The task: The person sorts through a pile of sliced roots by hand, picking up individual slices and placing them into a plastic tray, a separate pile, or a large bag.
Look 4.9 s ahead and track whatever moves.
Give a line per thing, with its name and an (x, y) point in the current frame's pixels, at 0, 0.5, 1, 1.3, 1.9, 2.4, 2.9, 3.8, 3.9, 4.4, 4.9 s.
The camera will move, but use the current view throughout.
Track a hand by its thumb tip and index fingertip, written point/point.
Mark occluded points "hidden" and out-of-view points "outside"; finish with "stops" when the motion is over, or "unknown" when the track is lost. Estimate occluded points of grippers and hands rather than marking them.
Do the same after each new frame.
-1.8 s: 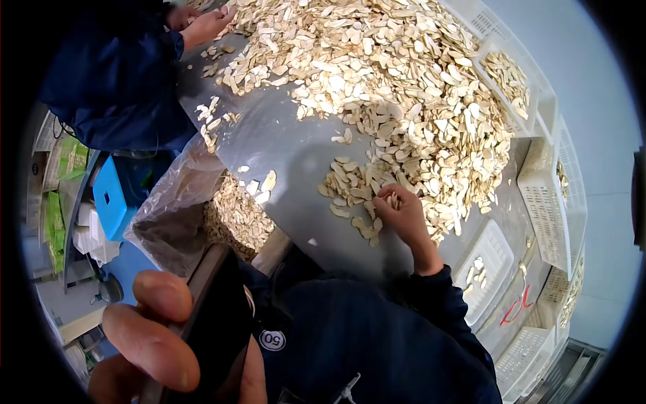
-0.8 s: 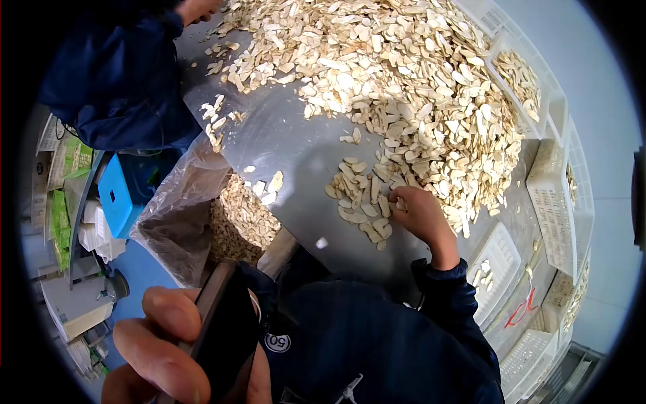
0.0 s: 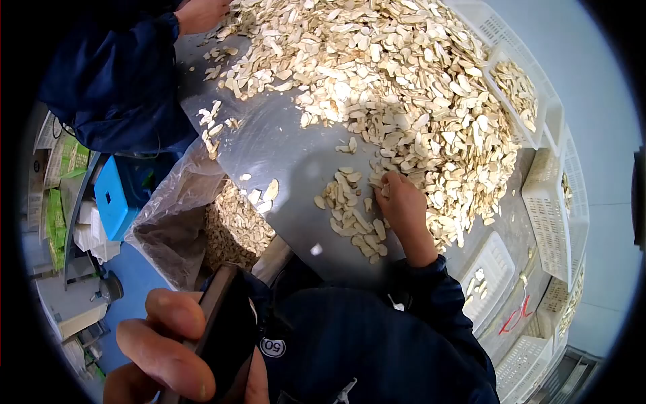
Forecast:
black smartphone: (220, 337) (221, 332) (221, 335) (208, 331) (211, 335) (197, 333) (208, 346) (183, 350) (176, 345) (183, 339) (188, 338)
small handful of pale root slices: (386, 190) (385, 193) (392, 186) (386, 187) (372, 191) (348, 183) (460, 224) hidden hidden hidden hidden
right hand: (378, 191)/(386, 179) (379, 195)/(383, 184) (384, 191)/(383, 184) (378, 190)/(382, 184) (364, 182)/(360, 183) (339, 187)/(353, 186) (456, 230)/(454, 225) (318, 204)/(319, 186) (319, 198)/(318, 182) (361, 182)/(358, 174) (354, 198)/(355, 189)

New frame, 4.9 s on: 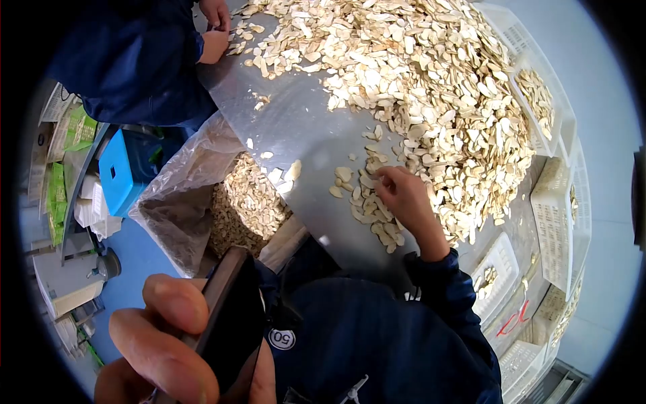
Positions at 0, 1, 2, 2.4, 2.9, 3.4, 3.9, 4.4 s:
black smartphone: (226, 326) (248, 340) (256, 362) (208, 348) (213, 356) (234, 353) (217, 337) (234, 343)
right hand: (379, 184)/(381, 176) (381, 206)/(372, 196) (539, 146)/(529, 135) (381, 190)/(370, 179) (406, 201)/(407, 197) (392, 254)/(396, 255) (396, 204)/(399, 192) (366, 209)/(371, 201)

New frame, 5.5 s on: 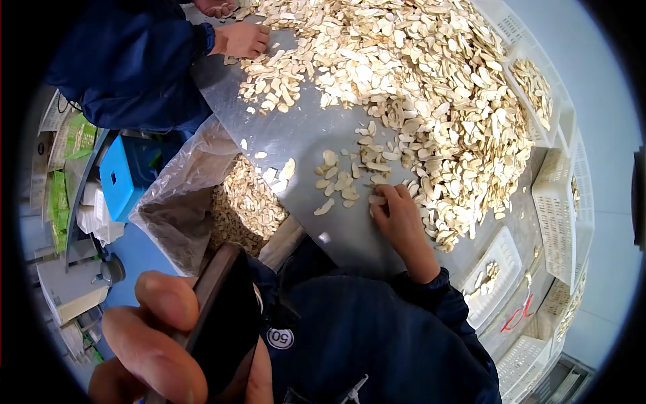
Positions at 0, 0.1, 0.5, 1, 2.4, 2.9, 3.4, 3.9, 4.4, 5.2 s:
small bunch of pale root slices: (376, 200) (377, 199) (378, 202) (379, 192) (370, 196) (370, 201) (366, 201) (367, 210) (365, 185) (377, 203)
right hand: (375, 204)/(380, 194) (375, 203)/(381, 195) (372, 200)/(373, 199) (363, 194)/(367, 190) (363, 195)/(368, 187) (365, 201)/(367, 192) (362, 193)/(365, 187) (367, 210)/(372, 203) (359, 182)/(367, 175) (372, 200)/(379, 193)

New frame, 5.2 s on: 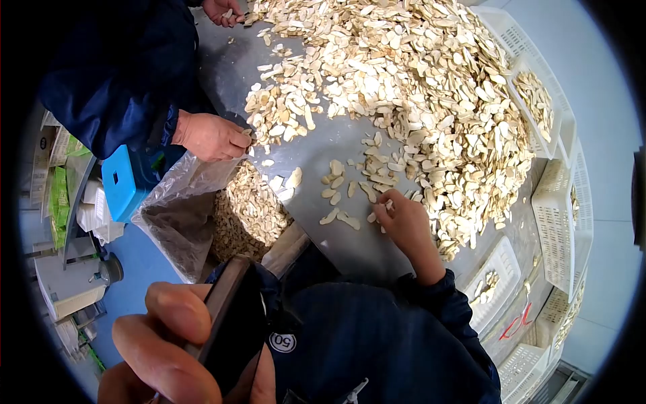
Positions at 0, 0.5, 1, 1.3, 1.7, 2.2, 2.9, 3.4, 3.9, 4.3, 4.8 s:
black smartphone: (230, 333) (229, 335) (227, 333) (226, 332) (206, 331) (187, 329) (149, 312) (136, 325) (207, 322) (212, 331) (205, 315)
right hand: (376, 210)/(383, 203) (396, 178)/(395, 173) (381, 167)/(385, 158) (361, 173)/(368, 165) (398, 255)/(417, 225) (346, 209)/(345, 192) (374, 166)/(374, 154) (292, 194)/(282, 169) (479, 246)/(483, 233) (411, 192)/(409, 176) (369, 177)/(368, 169)

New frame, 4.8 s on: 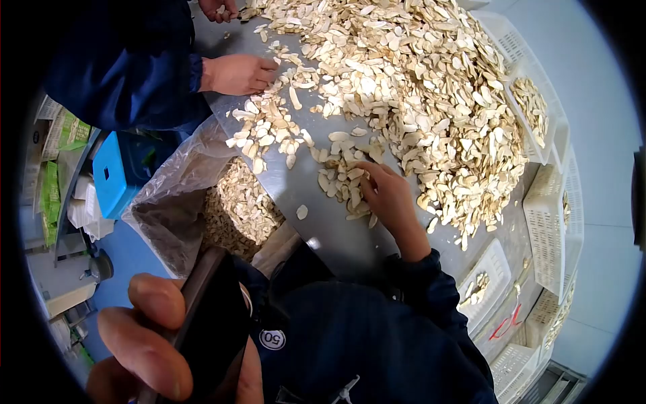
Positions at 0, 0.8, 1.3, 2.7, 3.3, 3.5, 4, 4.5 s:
black smartphone: (207, 327) (231, 303) hidden (237, 314) hidden hidden hidden hidden
left hand: (204, 399)/(122, 403) (205, 330)/(168, 332) unknown
right hand: (364, 178)/(362, 170) (387, 158)/(391, 149) (392, 164)/(393, 164) (378, 186)/(378, 173) (379, 202)/(389, 194) (374, 212)/(385, 206) (370, 216)/(375, 203) (402, 213)/(403, 218)

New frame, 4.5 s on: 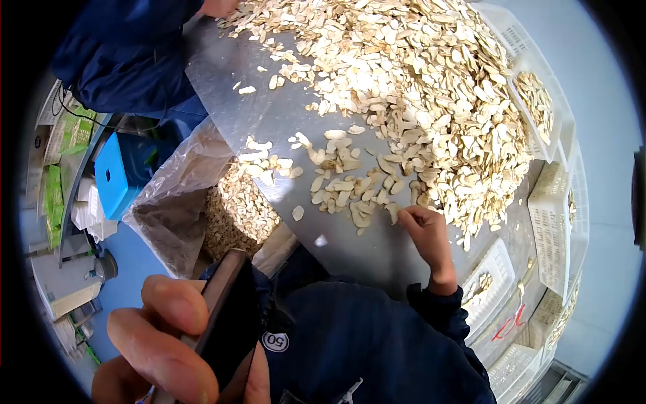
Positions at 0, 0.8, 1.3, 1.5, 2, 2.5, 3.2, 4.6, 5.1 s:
black smartphone: hidden (224, 328) (210, 328) (214, 328) (200, 326) (215, 329) (205, 320) (190, 315) (193, 317)
brown-edged root slice: (393, 212) (394, 214) (415, 216) (419, 215) (403, 212) (399, 218) (394, 224) hidden hidden
right hand: (401, 213)/(401, 219) (394, 219)/(401, 214) (412, 220)/(416, 220) (422, 213)/(418, 205) (404, 210)/(397, 201) (401, 221)/(396, 211) (392, 226)/(393, 215) (366, 181)/(367, 174) (357, 205)/(356, 199)

